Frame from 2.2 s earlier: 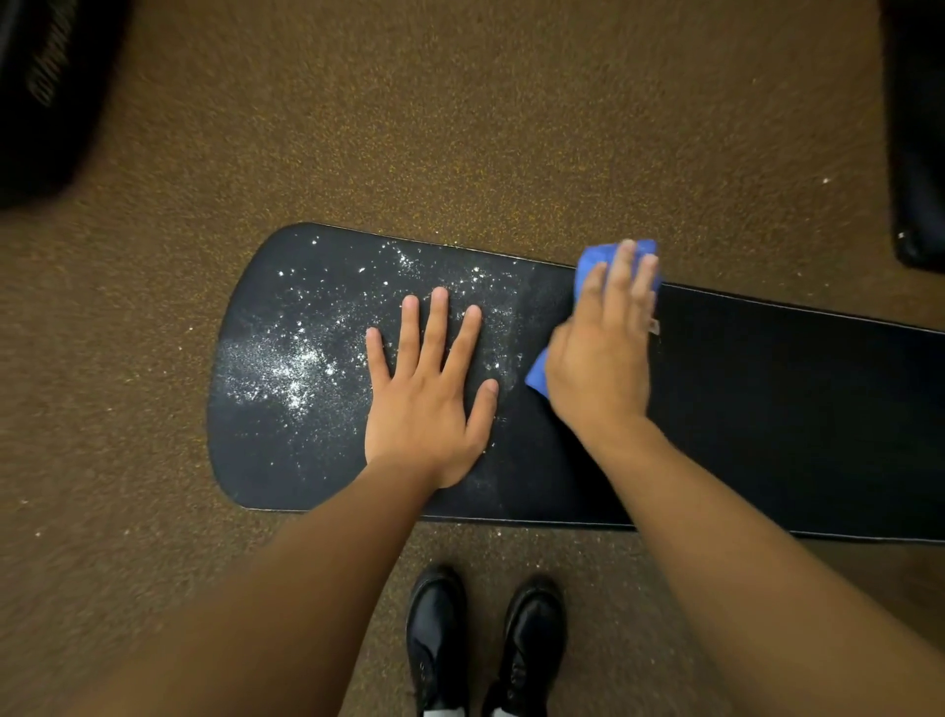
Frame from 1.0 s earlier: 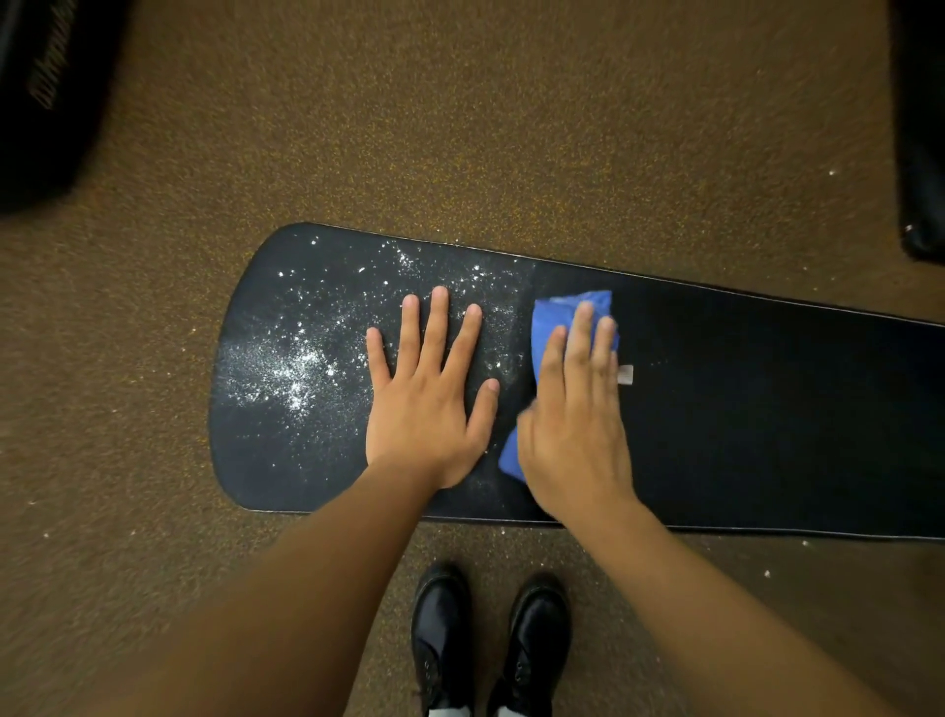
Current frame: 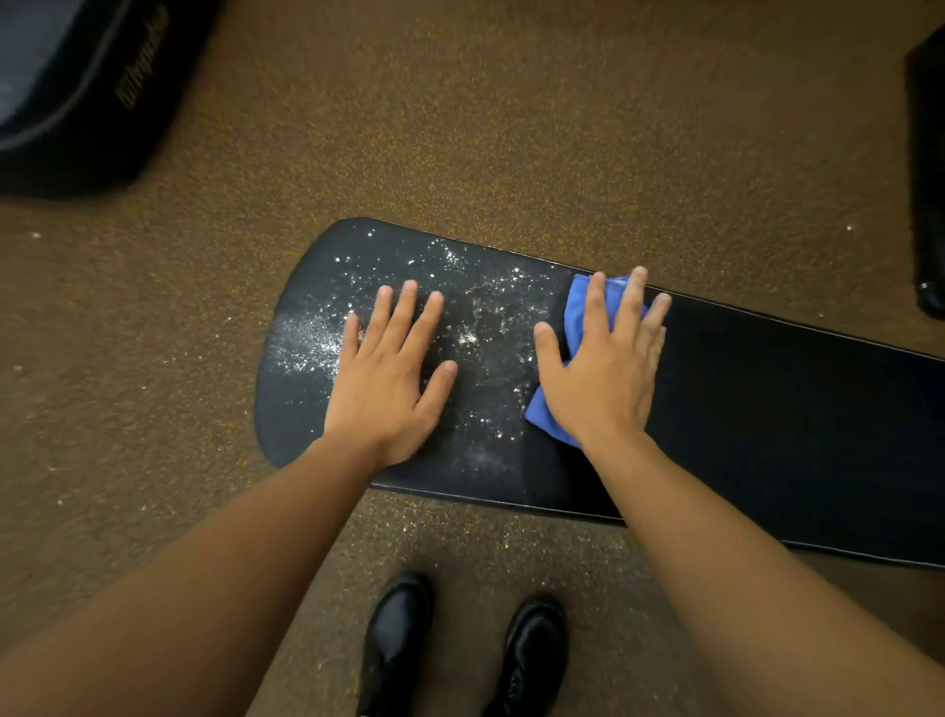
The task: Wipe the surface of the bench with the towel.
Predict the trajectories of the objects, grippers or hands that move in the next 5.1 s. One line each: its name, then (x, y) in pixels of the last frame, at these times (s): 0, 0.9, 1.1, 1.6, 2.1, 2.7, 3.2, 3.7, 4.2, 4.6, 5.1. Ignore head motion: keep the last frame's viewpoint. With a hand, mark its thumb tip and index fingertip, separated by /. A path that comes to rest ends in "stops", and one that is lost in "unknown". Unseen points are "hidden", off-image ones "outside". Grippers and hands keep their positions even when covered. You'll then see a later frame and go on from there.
blue folded towel: (588, 362) (578, 368) (517, 342) (544, 322) (540, 326) (562, 330) (575, 372) (549, 412) (482, 433) (490, 340) (505, 318)
left hand: (447, 358)/(432, 290) (419, 357)/(401, 293) stops
right hand: (545, 323)/(601, 273) (583, 328)/(607, 294) (500, 312)/(526, 269) (538, 291)/(562, 248) (539, 301)/(559, 252) (564, 305)/(584, 260) (578, 349)/(595, 305) (549, 397)/(558, 346) (481, 427)/(481, 367) (487, 331)/(496, 275) (508, 302)/(523, 257)

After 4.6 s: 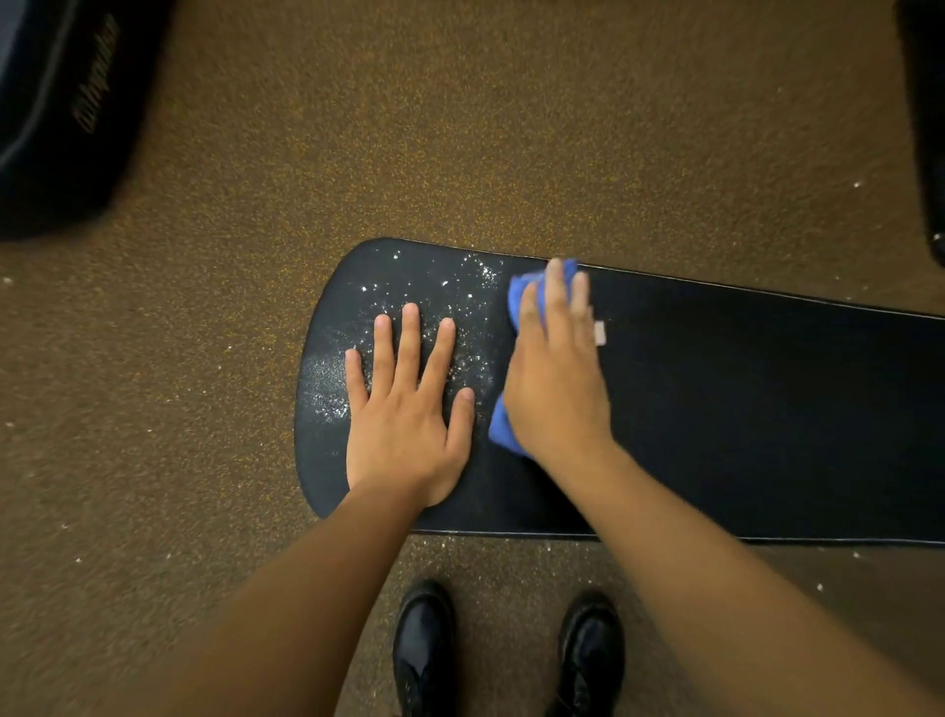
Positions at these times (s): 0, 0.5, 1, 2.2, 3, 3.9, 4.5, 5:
blue folded towel: (540, 359) (554, 334) (593, 329) (570, 328) (548, 448) (540, 349) (471, 361) (477, 325)
left hand: (462, 388)/(440, 319) (465, 387)/(441, 319) (464, 386)/(443, 321) (463, 389)/(442, 322) (462, 390)/(441, 323) (404, 357)/(386, 287) (407, 363)/(392, 294) (399, 360)/(389, 294)
right hand: (537, 350)/(540, 288) (559, 318)/(565, 265) (590, 310)/(600, 259) (570, 306)/(578, 259) (543, 438)/(533, 384) (514, 341)/(554, 273) (457, 359)/(460, 294) (467, 320)/(479, 263)

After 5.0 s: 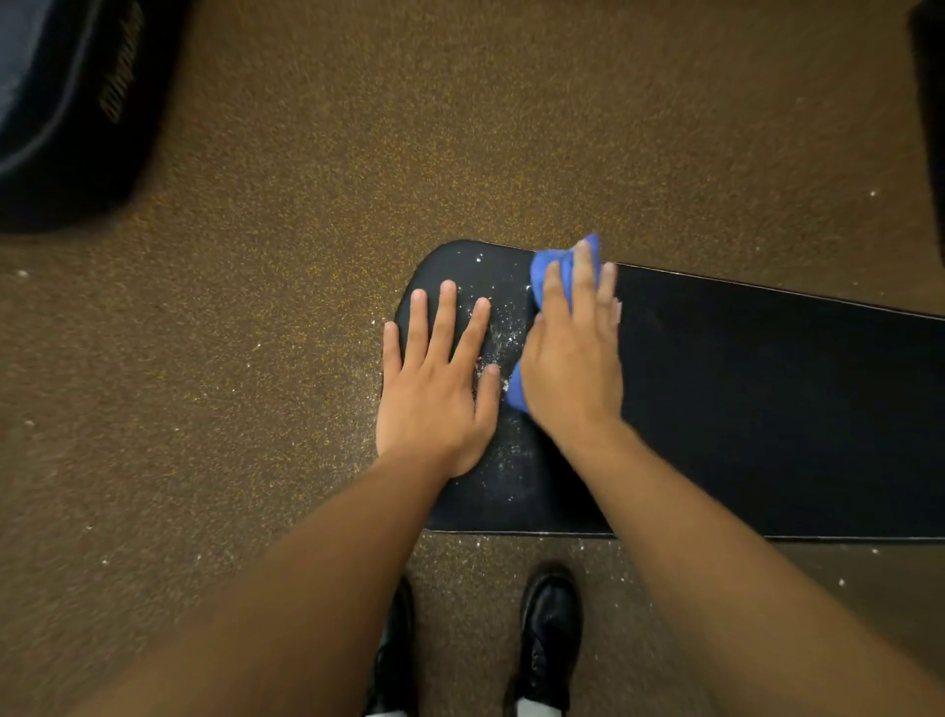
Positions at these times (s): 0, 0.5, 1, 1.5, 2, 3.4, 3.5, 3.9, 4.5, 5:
blue folded towel: (558, 328) (594, 334) (607, 337) (593, 366) (604, 353) (544, 439) (605, 451) (528, 362) (533, 404) (523, 383)
right hand: (548, 323)/(561, 268) (585, 323)/(602, 275) (594, 321)/(614, 275) (564, 342)/(597, 296) (591, 332)/(608, 290) (532, 441)/(529, 380) (596, 453)/(597, 395) (504, 364)/(517, 307) (517, 411)/(515, 349) (508, 383)/(512, 325)

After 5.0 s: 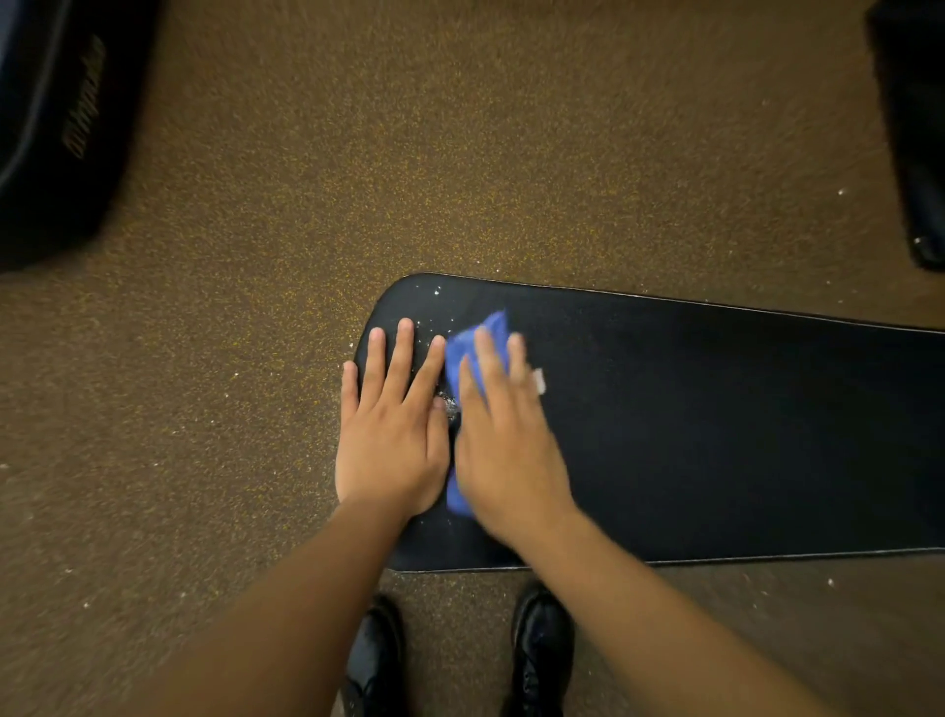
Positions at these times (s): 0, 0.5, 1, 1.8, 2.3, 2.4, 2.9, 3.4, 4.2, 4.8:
blue folded towel: (486, 415) (510, 372) (531, 361) (471, 411) (456, 412) (457, 412) (446, 409) (447, 406) (456, 371) (479, 419)
left hand: (433, 402)/(433, 339) (432, 401)/(431, 338) (435, 400)/(432, 337) (397, 398)/(378, 339) (435, 375)/(415, 356) (427, 371)/(418, 362) (473, 373)/(455, 321) (488, 386)/(467, 319) (481, 354)/(476, 292) (513, 398)/(500, 335)
right hand: (470, 417)/(473, 356) (500, 372)/(510, 316) (520, 359)/(535, 308) (454, 400)/(458, 346) (475, 352)/(488, 318) (472, 354)/(478, 336) (525, 333)/(532, 297) (546, 389)/(580, 323) stops

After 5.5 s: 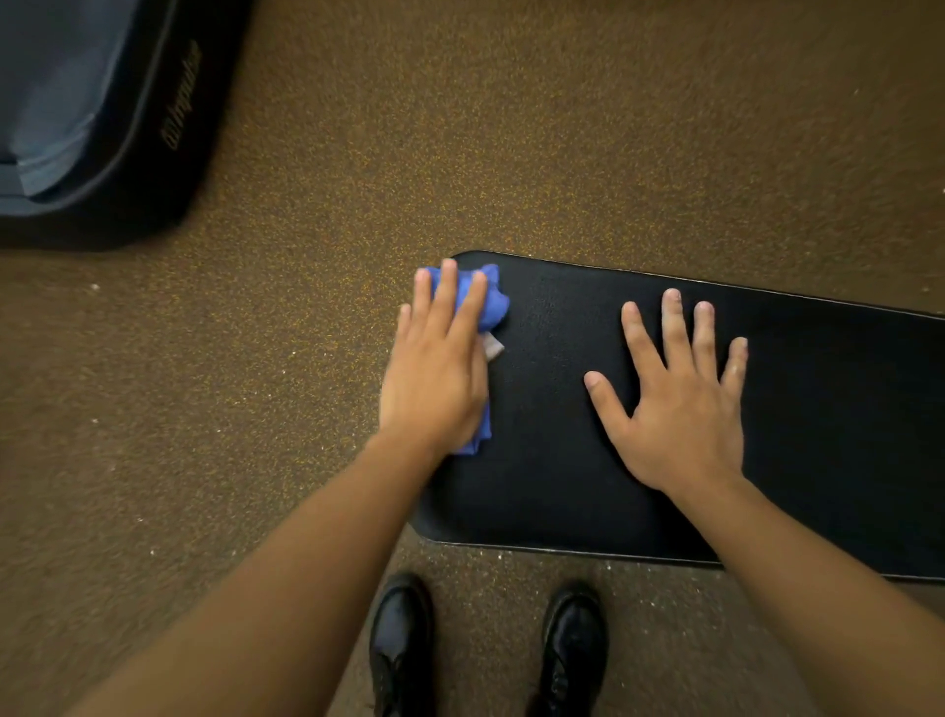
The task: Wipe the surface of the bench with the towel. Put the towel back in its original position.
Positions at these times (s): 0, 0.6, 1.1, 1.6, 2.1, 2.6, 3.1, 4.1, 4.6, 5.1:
blue folded towel: (455, 359) (488, 322) (505, 402) (449, 370) (505, 337) (521, 448) (525, 459) outside outside hidden
left hand: (471, 335)/(470, 276) (516, 298)/(519, 240) (552, 397)/(549, 334) (476, 363)/(473, 303) (526, 325)/(538, 265) (570, 450)/(570, 385) (517, 490)/(469, 464) outside unknown
right hand: (597, 371)/(637, 306) (599, 371)/(639, 306) (599, 373)/(638, 308) (600, 370)/(640, 308) (621, 364)/(638, 305) (621, 364)/(635, 310) (519, 400)/(530, 342) outside unknown

